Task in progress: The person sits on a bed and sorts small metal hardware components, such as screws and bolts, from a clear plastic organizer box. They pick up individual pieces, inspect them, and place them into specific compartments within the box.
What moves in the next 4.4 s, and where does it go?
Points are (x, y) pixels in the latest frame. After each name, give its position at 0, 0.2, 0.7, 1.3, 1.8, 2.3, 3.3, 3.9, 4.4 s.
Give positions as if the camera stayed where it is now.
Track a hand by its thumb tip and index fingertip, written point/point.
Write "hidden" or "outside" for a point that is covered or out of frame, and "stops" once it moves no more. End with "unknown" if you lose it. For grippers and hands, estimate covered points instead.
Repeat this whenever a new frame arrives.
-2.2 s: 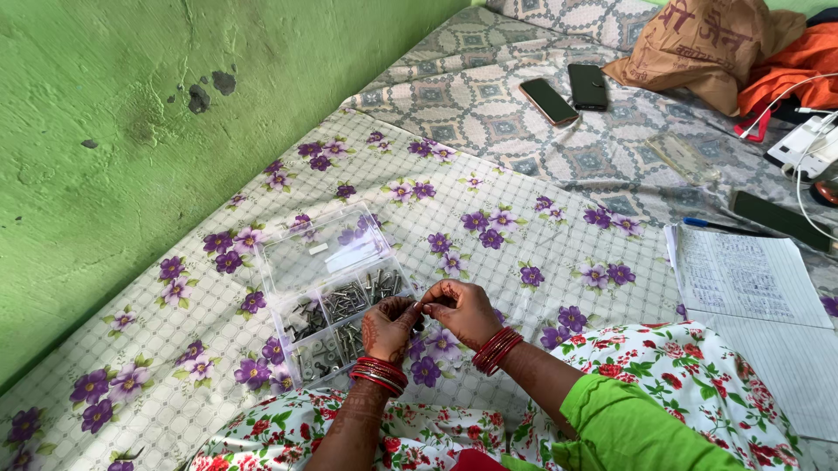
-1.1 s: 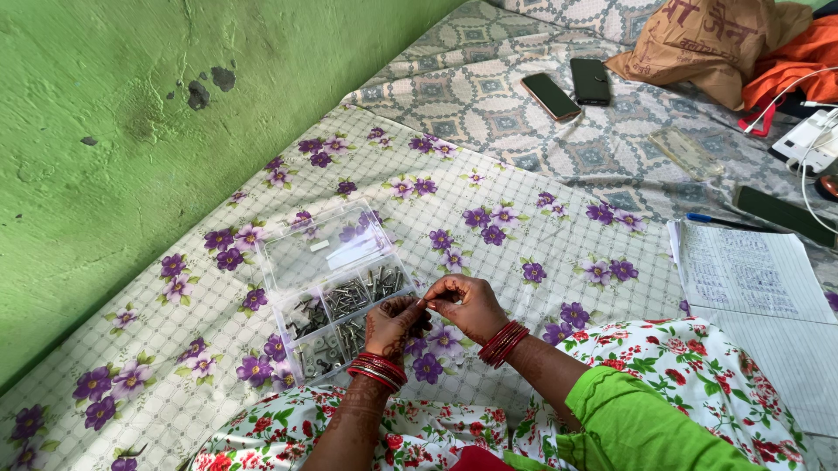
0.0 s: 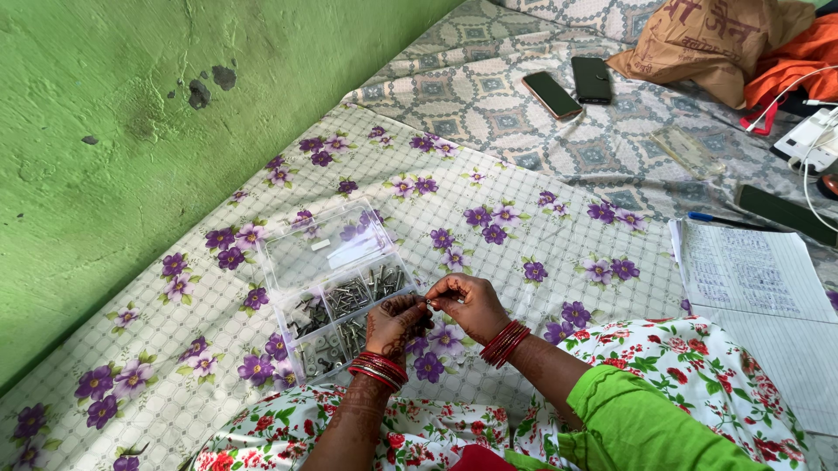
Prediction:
left hand: (422, 305)/(426, 304) (424, 305)/(427, 305) (414, 306)/(408, 302) (386, 317)/(385, 316) (396, 305)/(394, 302) (398, 305)/(398, 301) (430, 316)/(427, 305) (432, 310)/(427, 302) (429, 307)/(426, 300)
right hand: (433, 303)/(430, 296) (435, 302)/(431, 297) (441, 295)/(438, 291) (477, 300)/(474, 298) (475, 317)/(474, 315) (473, 315)/(474, 319) (439, 308)/(445, 294) (434, 305)/(441, 289) (437, 300)/(442, 288)

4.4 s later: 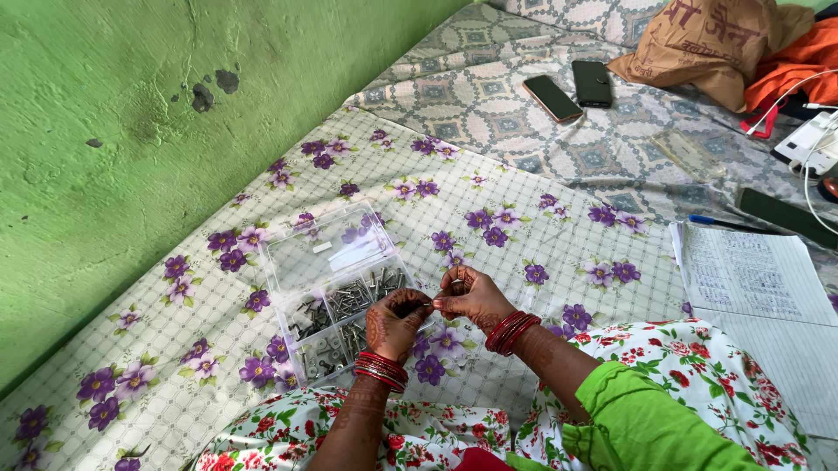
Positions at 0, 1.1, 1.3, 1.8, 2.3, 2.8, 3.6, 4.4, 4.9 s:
left hand: (430, 308)/(427, 302) (425, 306)/(424, 301) (420, 306)/(421, 302) (313, 300)/(304, 302) (298, 316)/(294, 321) (378, 299)/(380, 293) (429, 324)/(431, 316) (430, 309)/(427, 301) (429, 306)/(427, 300)
right hand: (438, 302)/(443, 289) (437, 302)/(436, 298) (438, 298)/(438, 295) (452, 289)/(452, 288) (468, 288)/(466, 285) (468, 322)/(465, 320) (455, 318)/(456, 318) (438, 305)/(436, 304) (438, 303)/(436, 304)

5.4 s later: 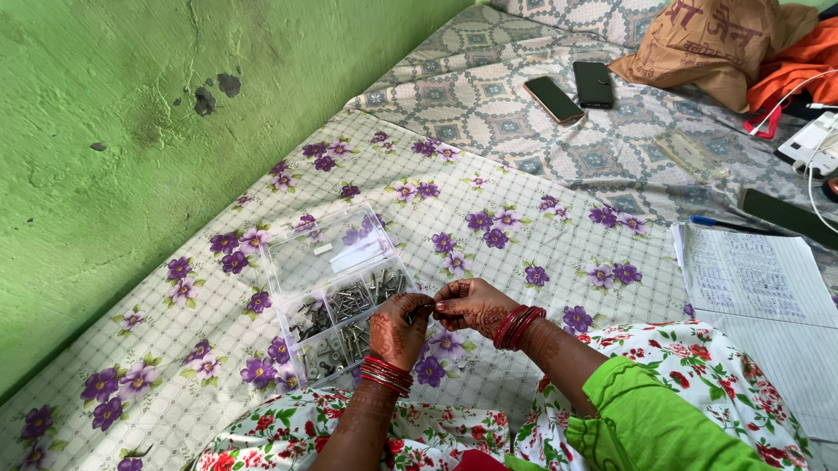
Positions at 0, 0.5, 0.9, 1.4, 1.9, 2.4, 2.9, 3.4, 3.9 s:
left hand: (429, 307)/(428, 300) (426, 314)/(430, 304) (429, 319)/(428, 310) (327, 298)/(323, 292) (294, 321)/(294, 324) (366, 298)/(361, 294) (435, 323)/(433, 325) (427, 316)/(426, 315) (425, 310)/(427, 313)

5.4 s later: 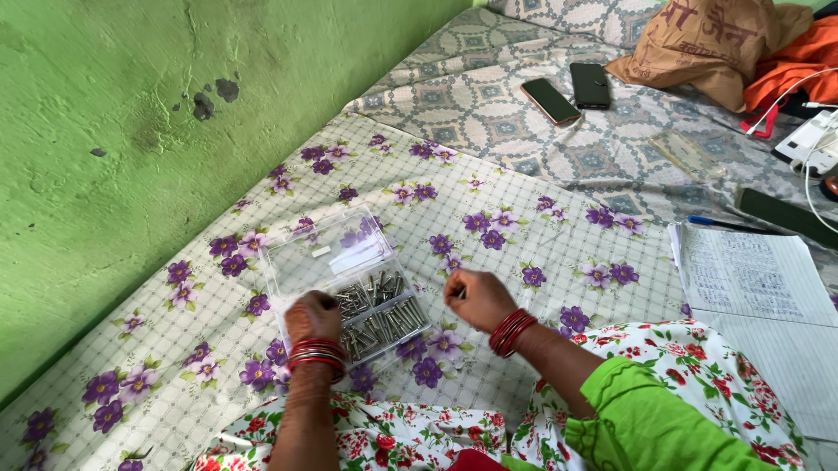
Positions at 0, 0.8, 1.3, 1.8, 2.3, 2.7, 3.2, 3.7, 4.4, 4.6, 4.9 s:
small metal screw: hidden hidden (399, 309) (424, 311) (426, 309) (427, 310) hidden hidden hidden hidden hidden
left hand: (332, 306)/(334, 302) (340, 306)/(338, 298) (400, 313)/(401, 307) (426, 318)/(422, 306) (422, 313)/(421, 307) (424, 314)/(424, 309) (338, 308)/(338, 301) (314, 311)/(313, 312) (335, 312)/(332, 307) (344, 312)/(343, 304) (370, 312)/(375, 304)
right hand: (447, 302)/(447, 297) (478, 322)/(482, 323) (477, 323)/(478, 323) (430, 310)/(431, 314) (430, 307)/(430, 310) (429, 308)/(431, 312) (456, 292)/(456, 289) (491, 283)/(492, 283) (485, 312)/(482, 309) (486, 312)/(482, 312) (483, 318)/(480, 317)

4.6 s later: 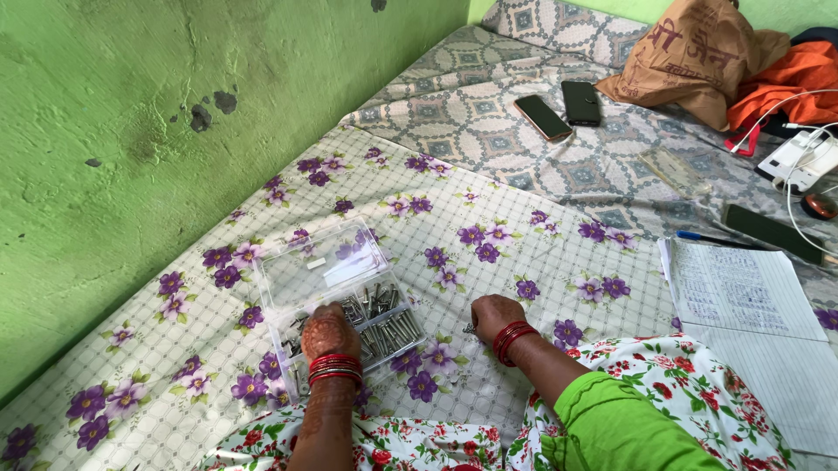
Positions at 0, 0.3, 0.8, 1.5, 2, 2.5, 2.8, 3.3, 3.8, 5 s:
left hand: (340, 325)/(339, 316) (367, 325)/(372, 316) (416, 330)/(416, 320) (423, 325)/(421, 319) (422, 320)/(420, 318) (417, 320)/(419, 321) (363, 313)/(361, 309) (301, 329)/(301, 333) (323, 320)/(320, 318) (420, 331)/(418, 323)
right hand: (482, 324)/(478, 325) (479, 330)/(477, 330) (440, 318)/(446, 306) (427, 319)/(433, 303) (427, 316)/(430, 301) (427, 319)/(428, 305) (436, 311)/(436, 302) (475, 307)/(471, 303) (477, 319)/(470, 319) (434, 324)/(436, 317)

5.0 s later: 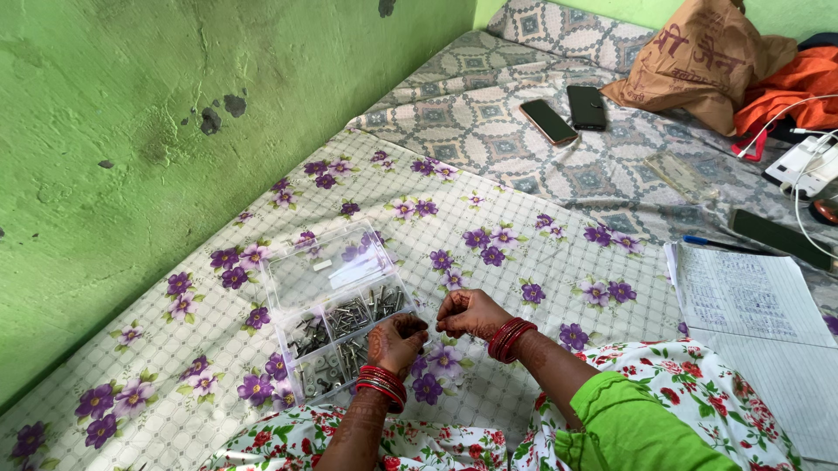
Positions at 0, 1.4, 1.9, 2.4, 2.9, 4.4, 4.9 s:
left hand: (426, 334)/(424, 325) (427, 327)/(429, 331) (427, 331)/(426, 329) (428, 330)/(428, 326) (429, 332)/(427, 323) (428, 332)/(429, 332) (316, 328)/(309, 324)
right hand: (440, 326)/(442, 320) (436, 333)/(435, 326) (437, 326)/(434, 322) (439, 317)/(433, 316) (439, 320)/(436, 318) (431, 334)/(432, 328) (477, 306)/(474, 303)

